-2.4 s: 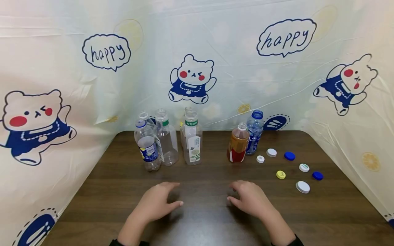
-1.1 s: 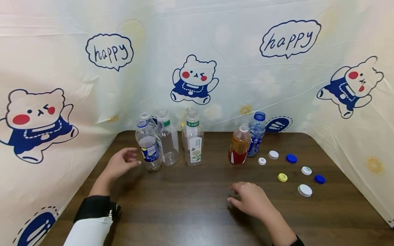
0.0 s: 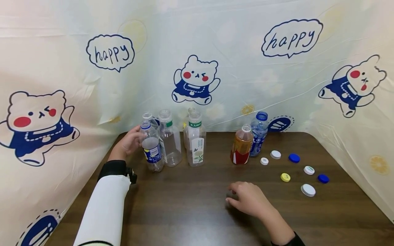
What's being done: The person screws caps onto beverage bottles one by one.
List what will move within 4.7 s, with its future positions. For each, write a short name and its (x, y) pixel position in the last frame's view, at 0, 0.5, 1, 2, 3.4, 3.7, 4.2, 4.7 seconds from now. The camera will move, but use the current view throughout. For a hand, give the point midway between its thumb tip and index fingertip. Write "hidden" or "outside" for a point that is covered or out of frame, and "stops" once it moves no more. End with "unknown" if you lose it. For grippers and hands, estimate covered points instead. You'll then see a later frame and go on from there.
clear bottle with dark green label: (153, 129) (154, 129) (151, 130) (128, 145) (153, 173) (169, 174) (197, 180) (210, 184)
left hand: (145, 129) (143, 120) (141, 122) (115, 129) (142, 156) (162, 158) (193, 163) (208, 168)
right hand: (227, 198) (228, 199) (228, 198) (231, 199) (234, 198) (235, 197) (238, 195) (242, 193)

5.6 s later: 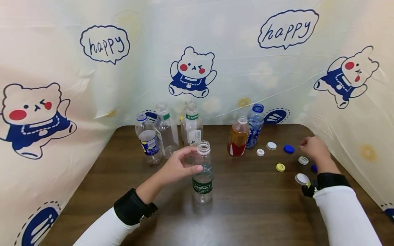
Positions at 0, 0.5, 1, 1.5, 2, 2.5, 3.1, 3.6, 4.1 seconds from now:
clear bottle with dark green label: (203, 176) (205, 174) (205, 172) (206, 171) (207, 170) (210, 169) (212, 168) stops
white cap with green logo: (303, 161) (302, 160) (301, 159) (271, 145) (240, 131) (221, 130) (221, 131) (219, 131) (217, 133)
left hand: (202, 160) (204, 160) (204, 157) (205, 156) (207, 154) (211, 151) (213, 150) (212, 146) (211, 146)

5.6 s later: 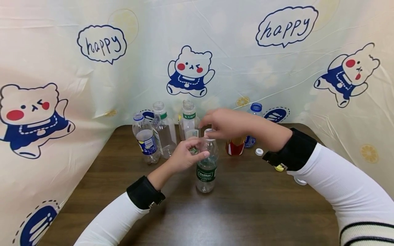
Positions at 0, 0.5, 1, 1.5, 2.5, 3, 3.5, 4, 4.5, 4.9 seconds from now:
clear bottle with dark green label: (206, 167) (207, 168) (206, 166) (207, 165) (205, 164) (205, 165) (199, 168) (169, 166) (124, 158) (108, 146)
white cap with green logo: (209, 133) (209, 133) (210, 133) (209, 132) (206, 133) (205, 133) (198, 137) (162, 135) (109, 131) (92, 123)
left hand: (207, 147) (207, 146) (208, 146) (207, 145) (204, 145) (203, 146) (197, 149) (163, 149) (112, 143) (93, 132)
right hand: (202, 135) (206, 137) (207, 137) (204, 136) (220, 144) (219, 158) (220, 163) (221, 166) unknown

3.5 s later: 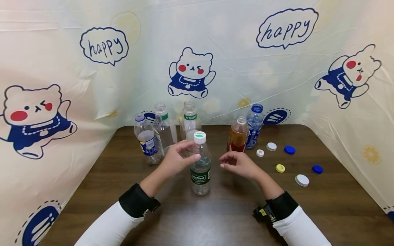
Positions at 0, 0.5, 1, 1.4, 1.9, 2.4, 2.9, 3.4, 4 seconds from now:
clear bottle with dark green label: (200, 168) (170, 166) (126, 158) (110, 147) stops
white cap with green logo: (199, 137) (163, 136) (111, 131) (94, 124) stops
left hand: (198, 150) (164, 149) (114, 143) (95, 133) (95, 131) (92, 132) (114, 136) (142, 135) (147, 137)

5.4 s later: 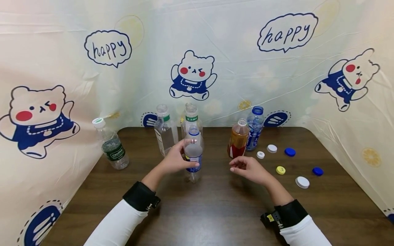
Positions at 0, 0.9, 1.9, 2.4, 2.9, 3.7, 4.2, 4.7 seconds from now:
clear bottle with blue and yellow label: (193, 154) (211, 160) stops
blue bottle cap: (318, 172) (318, 172) (318, 172) hidden hidden (281, 144) (249, 129) (222, 129)
left hand: (195, 152) (214, 158) (212, 158) unknown
right hand: (230, 168) (249, 165) unknown

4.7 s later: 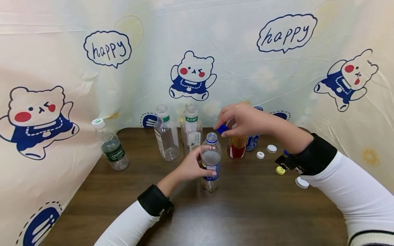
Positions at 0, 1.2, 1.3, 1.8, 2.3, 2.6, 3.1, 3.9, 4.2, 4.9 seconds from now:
blue bottle cap: (222, 129) (217, 138) (217, 138) (215, 140) (217, 138) stops
right hand: (218, 134) (212, 142) (212, 142) (208, 138) (209, 140) (210, 140) (210, 141) (213, 142) (213, 142) (212, 146)

